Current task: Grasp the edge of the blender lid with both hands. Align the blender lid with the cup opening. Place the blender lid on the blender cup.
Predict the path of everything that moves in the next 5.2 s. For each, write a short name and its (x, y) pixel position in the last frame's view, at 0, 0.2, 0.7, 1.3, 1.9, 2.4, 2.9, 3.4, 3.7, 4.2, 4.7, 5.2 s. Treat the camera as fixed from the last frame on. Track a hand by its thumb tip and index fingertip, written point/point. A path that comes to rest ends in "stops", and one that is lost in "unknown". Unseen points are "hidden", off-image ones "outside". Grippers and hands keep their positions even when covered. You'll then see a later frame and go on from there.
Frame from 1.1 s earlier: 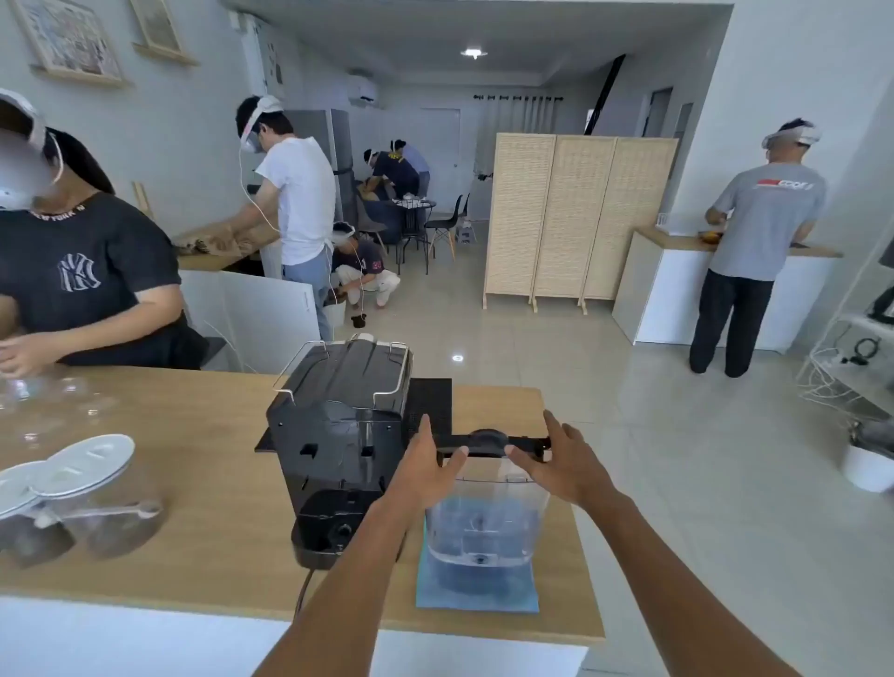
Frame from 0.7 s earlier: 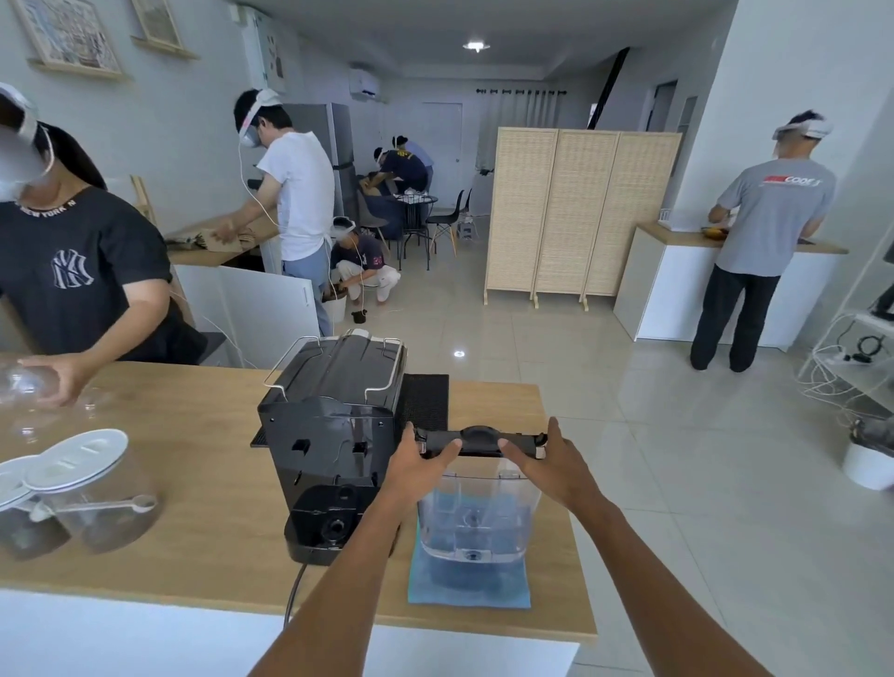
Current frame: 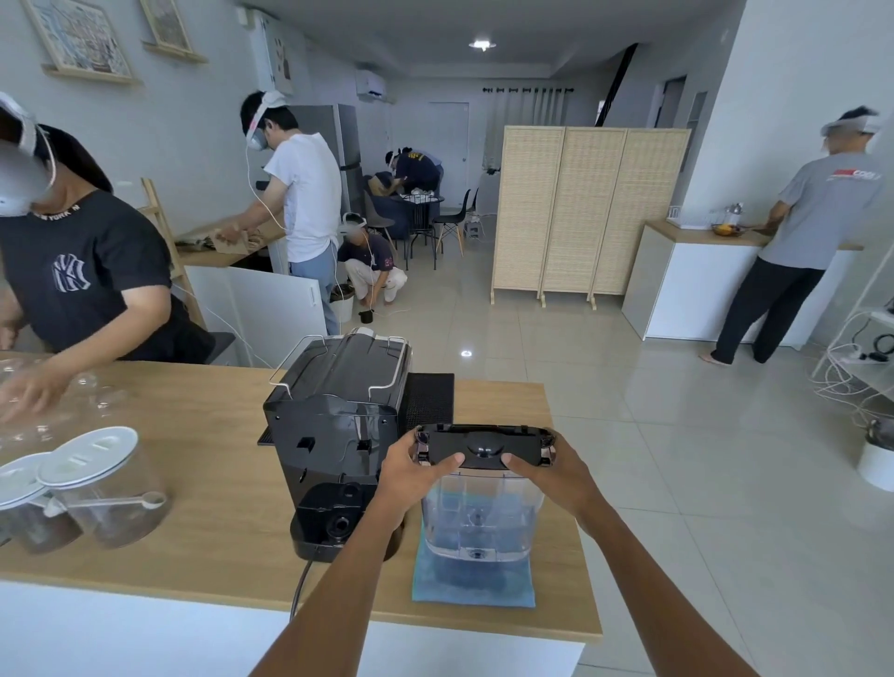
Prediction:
clear water tank with black lid: (482, 497) (481, 495) (481, 494) (481, 494) (481, 495) (480, 493) (481, 493) (444, 496) (385, 475) (314, 451) (305, 444) (310, 465)
left hand: (462, 462)/(439, 443) (465, 455)/(424, 417) (452, 454)/(429, 425) (447, 415)/(426, 408) (456, 453)/(424, 418) (462, 470)/(423, 420) (459, 489)/(430, 425) (416, 482)/(373, 418) (352, 464)/(312, 397) (284, 436)/(251, 376) (277, 428)/(245, 374) (281, 451)/(252, 400)
right hand: (504, 457)/(526, 434) (505, 458)/(528, 422) (516, 447)/(542, 408) (526, 422)/(540, 405) (515, 464)/(542, 424) (516, 472)/(534, 428) (512, 490)/(532, 432) (480, 489)/(506, 418) (423, 473)/(457, 402) (351, 445)/(399, 380) (341, 440)/(386, 379) (346, 461)/(395, 407)

